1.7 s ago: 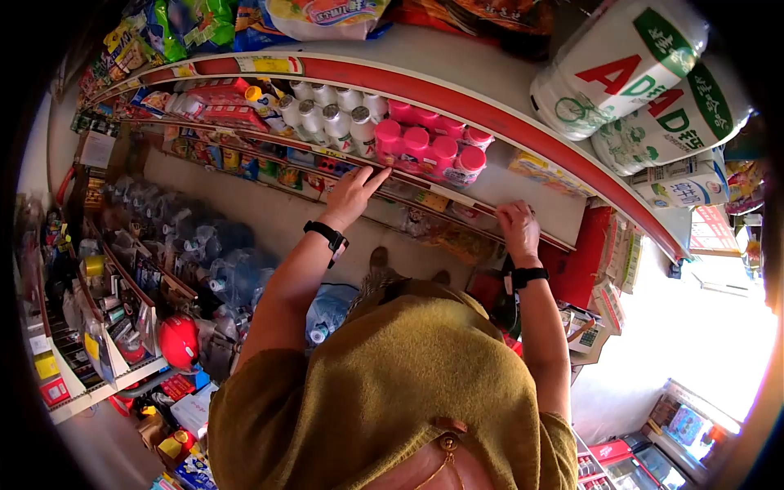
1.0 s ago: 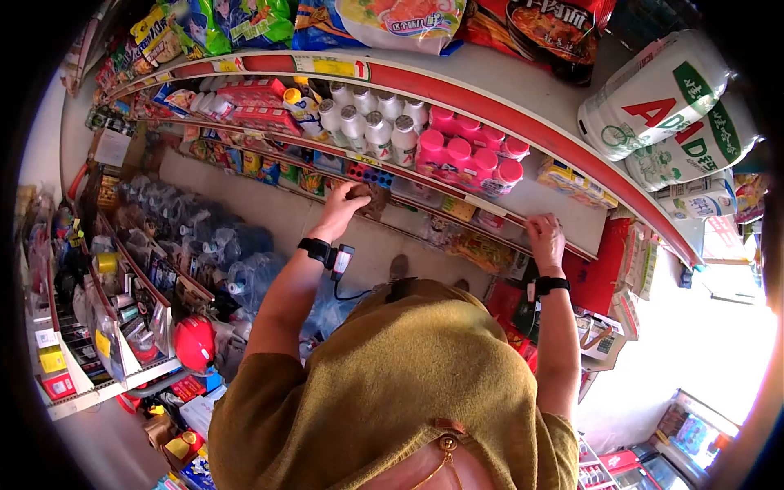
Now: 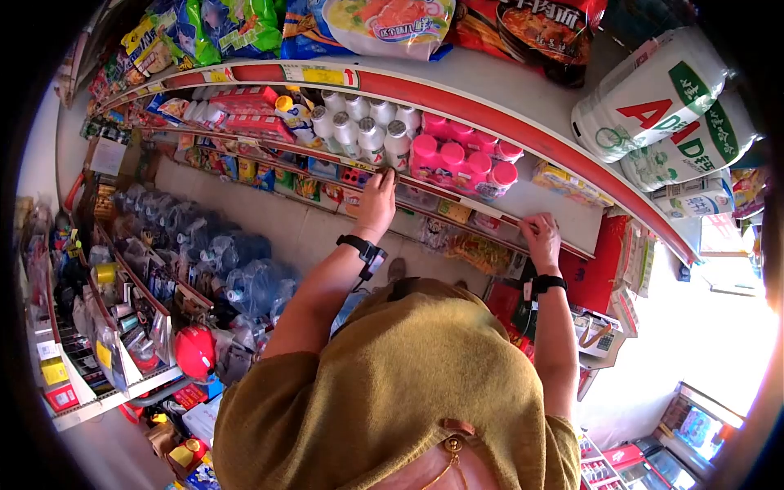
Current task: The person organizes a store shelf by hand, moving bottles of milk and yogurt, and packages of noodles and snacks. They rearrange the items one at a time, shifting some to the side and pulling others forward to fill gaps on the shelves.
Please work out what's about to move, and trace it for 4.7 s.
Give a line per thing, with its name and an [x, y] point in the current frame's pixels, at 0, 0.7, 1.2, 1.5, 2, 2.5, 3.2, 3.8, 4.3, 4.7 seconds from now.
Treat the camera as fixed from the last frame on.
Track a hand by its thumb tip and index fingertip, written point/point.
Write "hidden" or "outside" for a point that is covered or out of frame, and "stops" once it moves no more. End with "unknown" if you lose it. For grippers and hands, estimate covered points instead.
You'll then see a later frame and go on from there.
small brown cleaning cloth: [388, 174] [400, 176] [374, 170] [386, 176] [410, 182] [447, 197] [377, 178] [443, 210] [426, 203] [438, 207]
left hand: [390, 182]/[390, 165] [397, 189]/[403, 173] [374, 181]/[377, 164] [389, 189]/[389, 167] [415, 197]/[413, 175] [442, 214]/[447, 193] [377, 171]/[379, 171] [430, 190]/[433, 192] [416, 185]/[419, 186] [432, 191]/[437, 190]

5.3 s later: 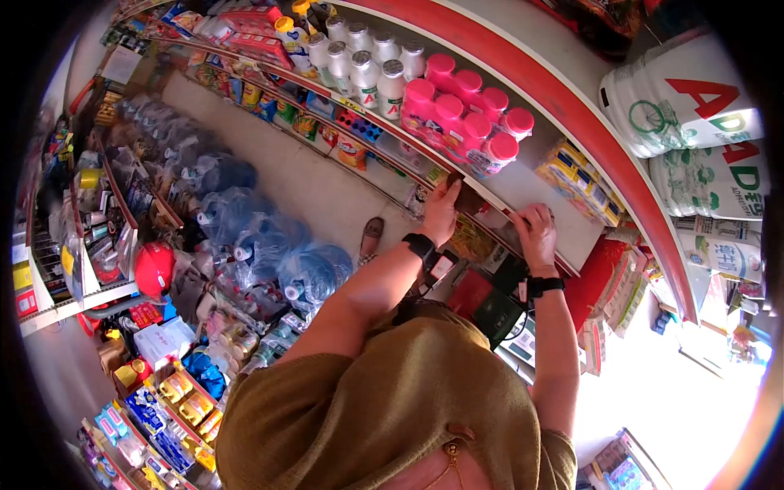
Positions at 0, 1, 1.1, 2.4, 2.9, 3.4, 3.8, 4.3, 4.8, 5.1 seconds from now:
small brown cleaning cloth: [453, 181] [464, 195] [495, 216] [382, 138] [383, 138] [382, 138] [391, 139] [379, 138] [331, 107] [314, 97]
left hand: [457, 178]/[463, 176] [460, 180]/[462, 173] [494, 207]/[500, 199] [368, 117]/[374, 118] [369, 118]/[375, 118] [368, 118]/[375, 118] [376, 123]/[383, 124] [365, 118]/[372, 122] [314, 87]/[321, 91] [300, 80]/[307, 82]
right hand: [513, 214]/[521, 213] [512, 214]/[519, 212] [512, 214]/[519, 213] [517, 224]/[521, 215] [512, 221]/[510, 200] [514, 218]/[513, 205] [477, 190]/[489, 188] [479, 188]/[489, 185] [483, 187]/[494, 190] [487, 191]/[495, 190]

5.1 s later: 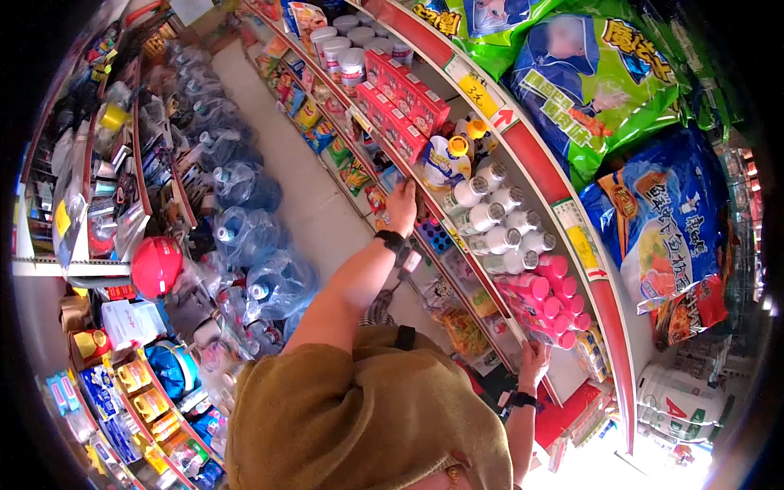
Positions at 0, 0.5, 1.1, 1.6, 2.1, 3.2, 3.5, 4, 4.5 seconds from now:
small brown cleaning cloth: [416, 201] [393, 169] hidden hidden hidden [425, 215] [389, 171] [415, 186] [424, 198]
left hand: [411, 177]/[414, 179] [386, 146]/[389, 152] [427, 202]/[423, 190] [381, 141]/[378, 142] [405, 197]/[407, 178] [431, 207]/[432, 209] [397, 162]/[395, 171] [410, 164]/[409, 167] [423, 182]/[421, 181]

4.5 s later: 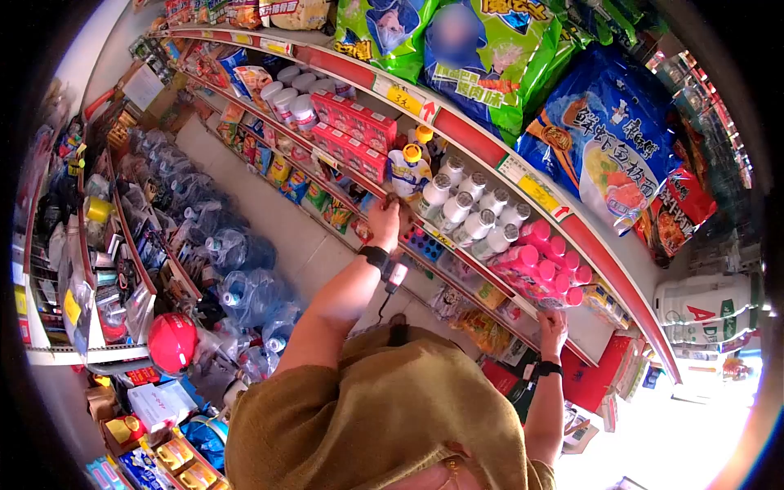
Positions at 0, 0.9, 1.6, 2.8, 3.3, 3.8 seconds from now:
small brown cleaning cloth: [401, 212] [445, 185] [560, 274] [526, 307] [513, 330] [518, 337]
shrink-wrapped pack of pink bottles: [543, 266] [543, 266] [543, 266] [543, 266] [553, 281] [601, 329]
left hand: [396, 197]/[394, 197] [445, 197]/[449, 183] [558, 274]/[562, 262] [524, 311]/[525, 299] [512, 326]/[512, 319] [517, 334]/[518, 323]
right hand: [539, 312]/[544, 314] [539, 311]/[545, 313] [540, 315]/[546, 312] [590, 295]/[602, 268] [558, 312]/[565, 282] [605, 349]/[617, 329]

